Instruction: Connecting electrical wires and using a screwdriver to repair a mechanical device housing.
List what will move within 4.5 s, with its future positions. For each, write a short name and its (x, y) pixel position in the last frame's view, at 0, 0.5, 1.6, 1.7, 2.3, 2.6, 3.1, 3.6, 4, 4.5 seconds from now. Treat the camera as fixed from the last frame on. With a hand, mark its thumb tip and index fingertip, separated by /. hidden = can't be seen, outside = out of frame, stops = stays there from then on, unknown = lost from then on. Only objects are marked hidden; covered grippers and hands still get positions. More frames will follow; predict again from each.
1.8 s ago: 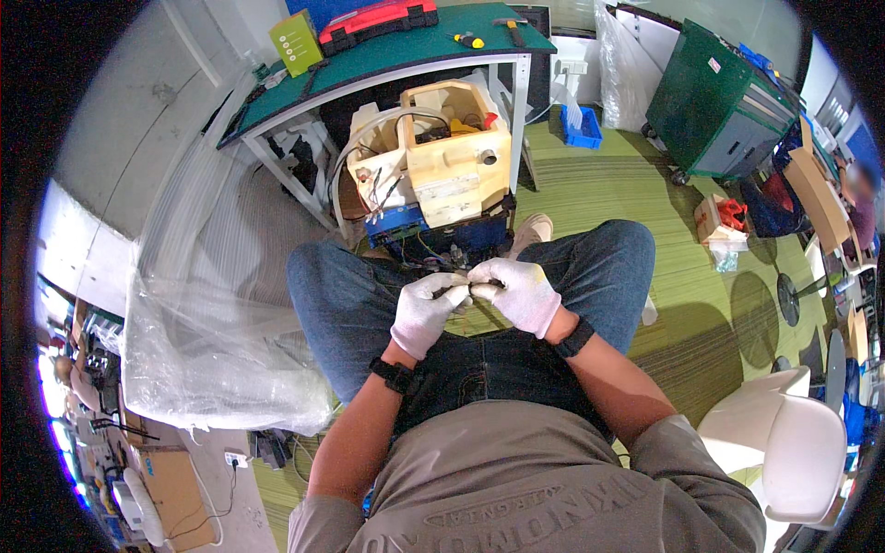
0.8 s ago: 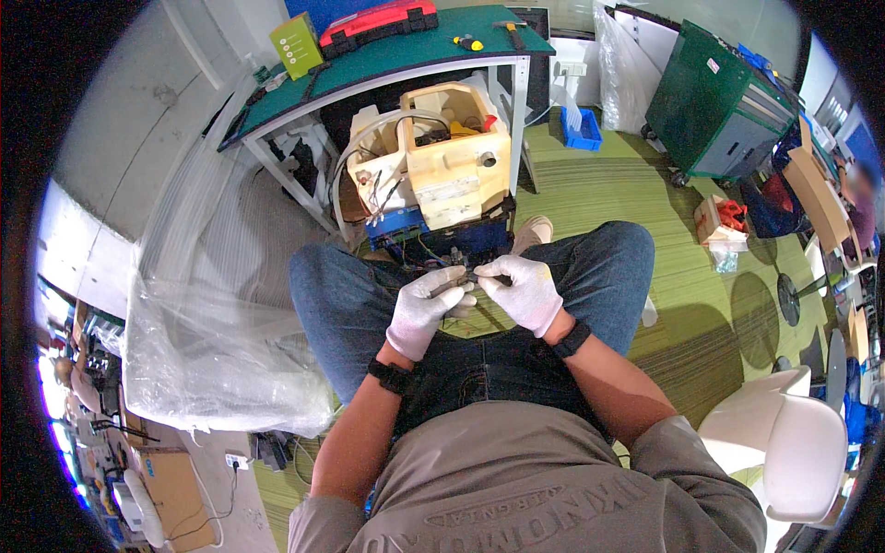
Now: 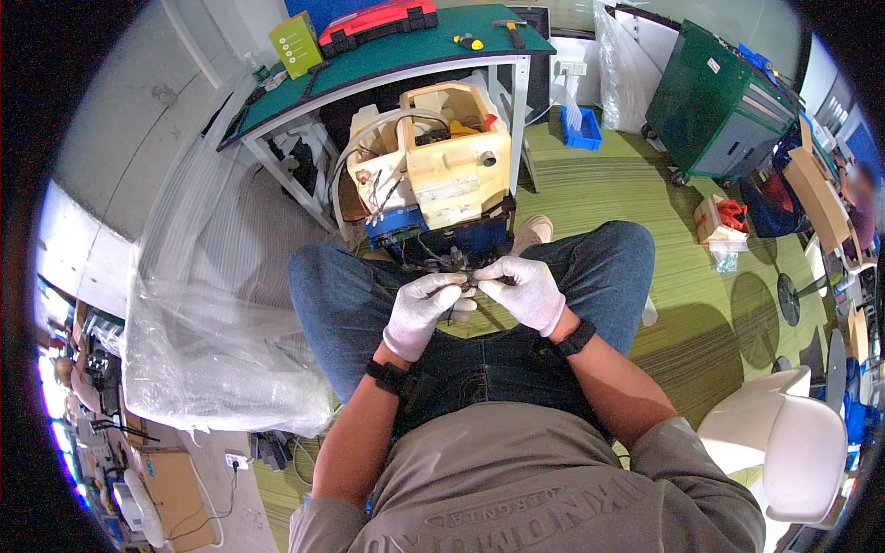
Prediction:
left hand: (455, 288)/(463, 279) (452, 284)/(463, 278) (461, 290)/(468, 286) (462, 292)/(467, 288) (449, 284)/(454, 283) (453, 290)/(459, 290) (454, 287)/(460, 290) (447, 276)/(449, 279) stops
right hand: (483, 284)/(481, 277) (483, 284)/(481, 276) (478, 291)/(478, 283) (477, 292)/(477, 285) (478, 292)/(474, 271) (476, 296)/(468, 274) (480, 294)/(477, 292) (484, 285)/(482, 285) (487, 281)/(485, 282) (511, 255)/(508, 255)

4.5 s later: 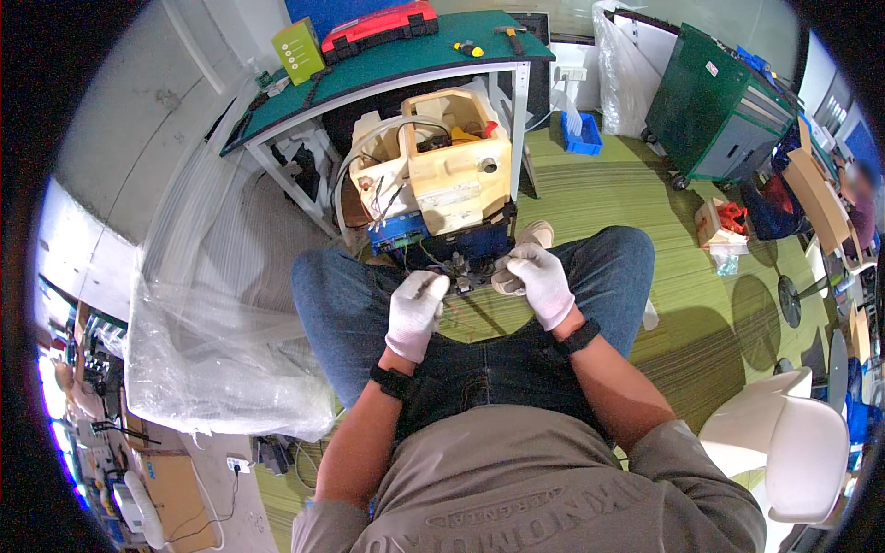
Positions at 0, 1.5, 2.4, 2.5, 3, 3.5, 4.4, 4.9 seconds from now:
left hand: (445, 279)/(445, 282) (454, 287)/(457, 291) (457, 289)/(459, 290) (457, 288)/(458, 290) (460, 292)/(461, 292) (459, 291)/(465, 288) (457, 285)/(468, 289) (453, 285)/(459, 286)
right hand: (511, 260)/(509, 260) (500, 259)/(485, 280) (491, 273)/(482, 290) (487, 284)/(481, 298) (530, 245)/(519, 245) (475, 299)/(472, 287) (474, 303)/(478, 294) (480, 292)/(484, 287)

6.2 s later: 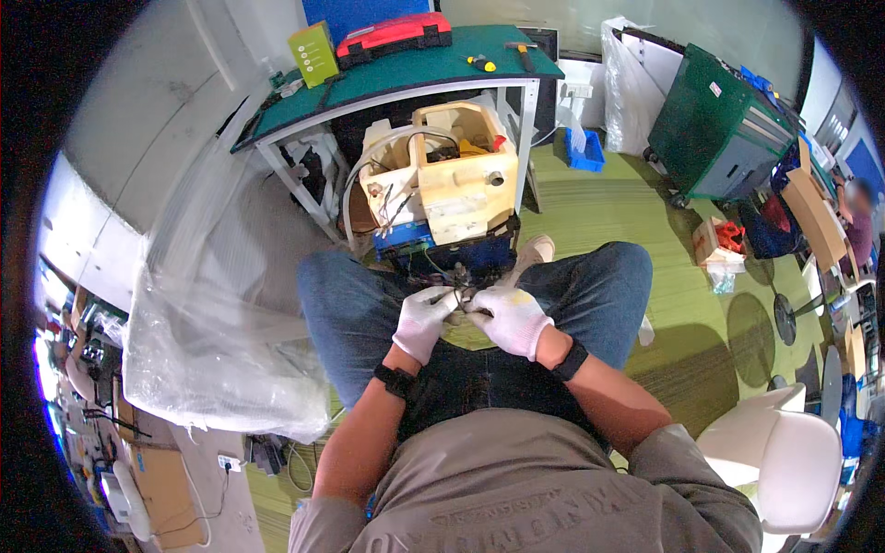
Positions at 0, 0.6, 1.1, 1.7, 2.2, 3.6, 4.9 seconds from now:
thin black wire: (462, 300) (481, 309) (464, 297) (470, 288) (477, 303) (485, 308) (488, 323)
left hand: (459, 294)/(464, 297) (474, 312)/(481, 317) (460, 298)/(462, 295) (457, 290)/(463, 289) (470, 306)/(478, 310) (470, 305)/(473, 306) (485, 322)/(485, 327)
right hand: (474, 315)/(476, 311) (489, 306)/(493, 295) (473, 306)/(481, 307) (482, 296)/(486, 293) (487, 301)/(485, 293) (495, 313)/(496, 301) (493, 329)/(487, 317)

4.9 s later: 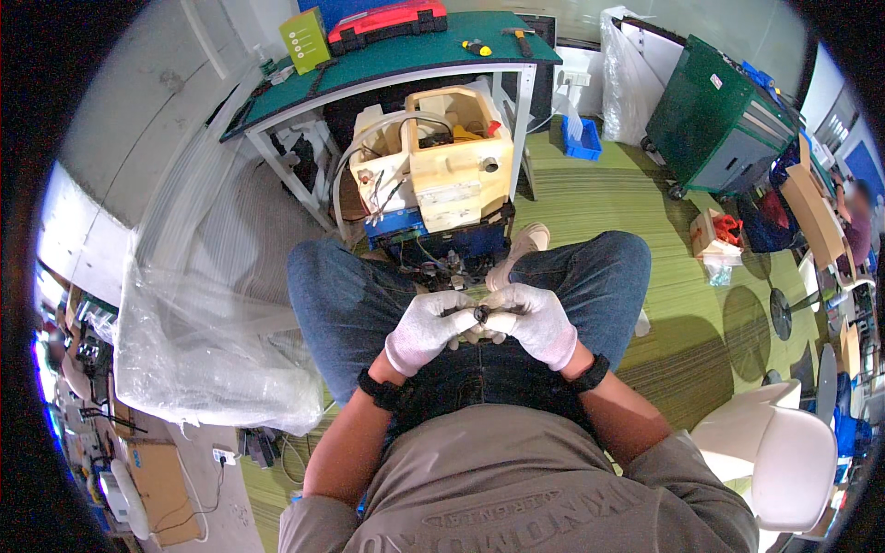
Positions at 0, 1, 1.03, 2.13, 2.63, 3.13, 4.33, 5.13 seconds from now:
thin black wire: (481, 314) (490, 302) (490, 302) (490, 307) (485, 297) (481, 296) (476, 292) (472, 300)
left hand: (479, 313)/(479, 318) (480, 311)/(484, 304) (480, 310)/(484, 303) (485, 318)/(479, 315) (473, 304)/(471, 302) (466, 295)/(469, 295) (456, 286)/(457, 288) (460, 293)/(459, 292)
right hand: (487, 320)/(480, 307) (500, 301)/(490, 309) (501, 300)/(490, 308) (498, 304)/(490, 310) (503, 299)/(493, 295) (499, 298)/(501, 306) (494, 289)/(486, 279) (483, 309)/(475, 305)

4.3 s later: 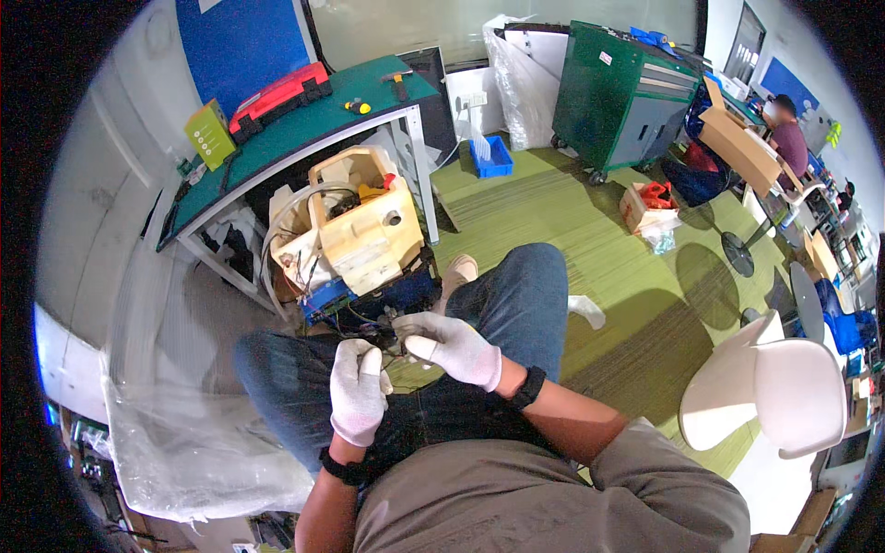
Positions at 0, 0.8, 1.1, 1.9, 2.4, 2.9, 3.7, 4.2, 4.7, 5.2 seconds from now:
thin black wire: (391, 348) (390, 357) (391, 360) (400, 352) (402, 344) (410, 349) (421, 354) (411, 353) stops
left hand: (371, 349)/(375, 350) (377, 354)/(376, 353) (372, 354)/(372, 353) (371, 350)/(369, 349) (373, 352)/(372, 346) (399, 363)/(396, 353) (414, 376)/(411, 380) (417, 364)/(409, 349) (410, 361)/(407, 356) (414, 369)/(413, 361)
right hand: (405, 342)/(399, 333) (401, 363)/(397, 360) (404, 362)/(407, 362) (417, 358)/(414, 346) (423, 344)/(416, 336) (423, 337)/(424, 343) (434, 320)/(431, 326) (416, 348)/(418, 350) stops

